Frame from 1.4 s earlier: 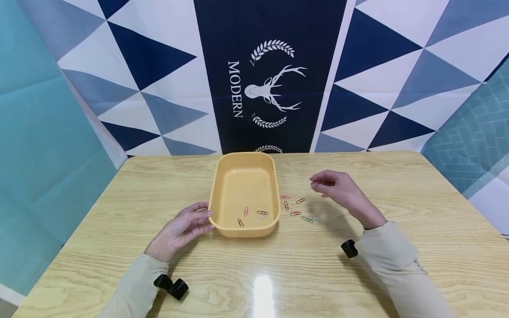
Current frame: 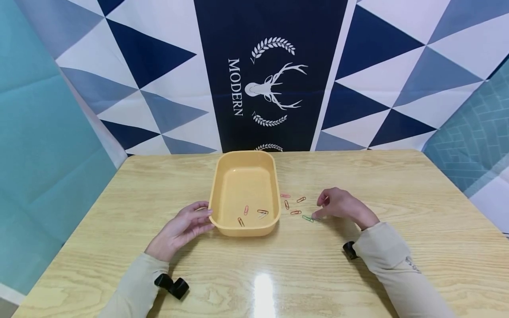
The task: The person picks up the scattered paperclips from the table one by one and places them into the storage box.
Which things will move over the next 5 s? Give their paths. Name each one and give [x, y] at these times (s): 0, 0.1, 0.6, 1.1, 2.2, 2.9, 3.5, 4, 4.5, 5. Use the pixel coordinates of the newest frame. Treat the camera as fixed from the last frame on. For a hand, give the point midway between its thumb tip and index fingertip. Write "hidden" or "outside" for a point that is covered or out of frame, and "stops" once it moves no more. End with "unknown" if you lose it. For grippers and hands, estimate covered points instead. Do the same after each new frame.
light blue paperclip: [316, 217] [316, 218] [324, 211] [325, 207] [320, 193] [304, 193] [267, 184] [239, 180] [227, 178] [226, 180]
right hand: [324, 212] [325, 213] [330, 211] [333, 207] [327, 188] [312, 192] [274, 180] [247, 179] [234, 177] [233, 178]

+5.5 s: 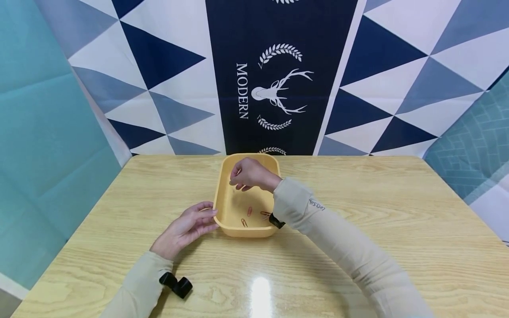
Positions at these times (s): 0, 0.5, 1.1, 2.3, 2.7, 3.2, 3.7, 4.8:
light blue paperclip: [231, 184] hidden hidden [230, 201] stops
right hand: [240, 182] [240, 181] [250, 174] [309, 176] [320, 188] [317, 206] [317, 216] [321, 215]

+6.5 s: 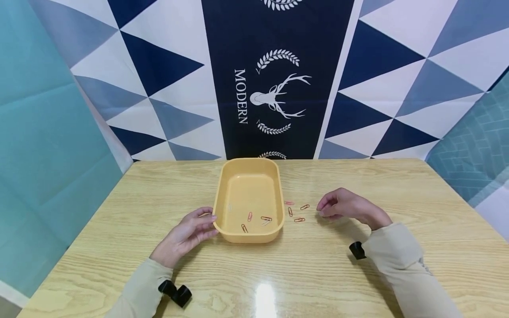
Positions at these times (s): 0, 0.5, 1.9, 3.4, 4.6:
green paperclip: [319, 214] [301, 220] [266, 186] [239, 168] [232, 193]
right hand: [327, 213] [309, 219] [273, 182] [246, 165] [250, 165]

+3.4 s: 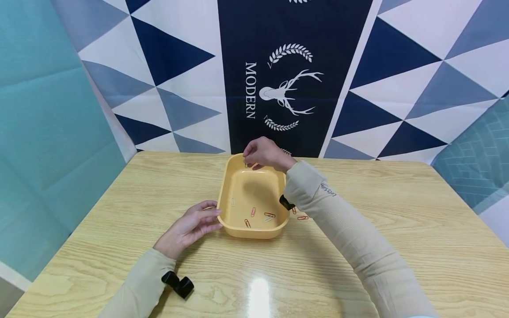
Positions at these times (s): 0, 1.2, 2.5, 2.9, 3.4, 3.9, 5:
green paperclip: [246, 163] [237, 189] stops
right hand: [253, 160] [257, 161] [303, 177] [310, 181] [313, 194] [316, 202] [325, 206]

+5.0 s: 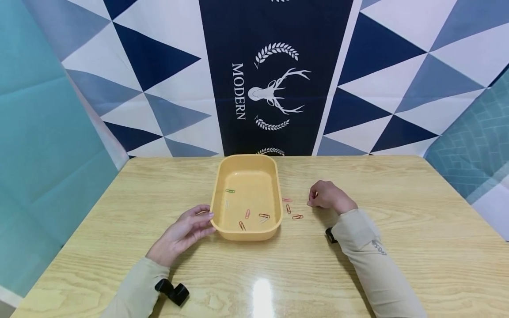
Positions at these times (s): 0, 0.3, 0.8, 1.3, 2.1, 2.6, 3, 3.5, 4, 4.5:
red paperclip: [310, 204] [312, 206] [312, 204] [302, 189] [287, 178] [285, 174] [269, 164] [247, 159] [240, 162] [243, 196]
right hand: [318, 204] [319, 205] [319, 202] [311, 189] [297, 177] [294, 173] [277, 165] [255, 158] [248, 161] [249, 162]

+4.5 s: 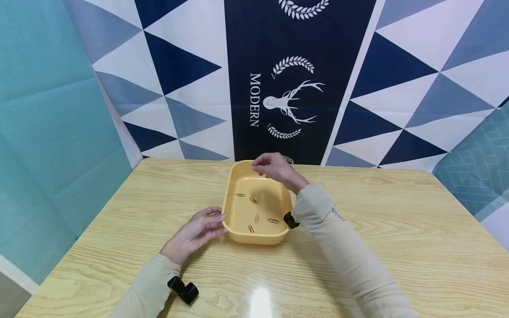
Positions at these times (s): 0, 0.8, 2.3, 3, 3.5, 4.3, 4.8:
red paperclip: [306, 223] [306, 223] [306, 223] [307, 223] [315, 219] [319, 219] [314, 215]
right hand: [262, 167] [271, 167] [318, 201] [314, 221] [323, 219] [326, 218] [321, 211]

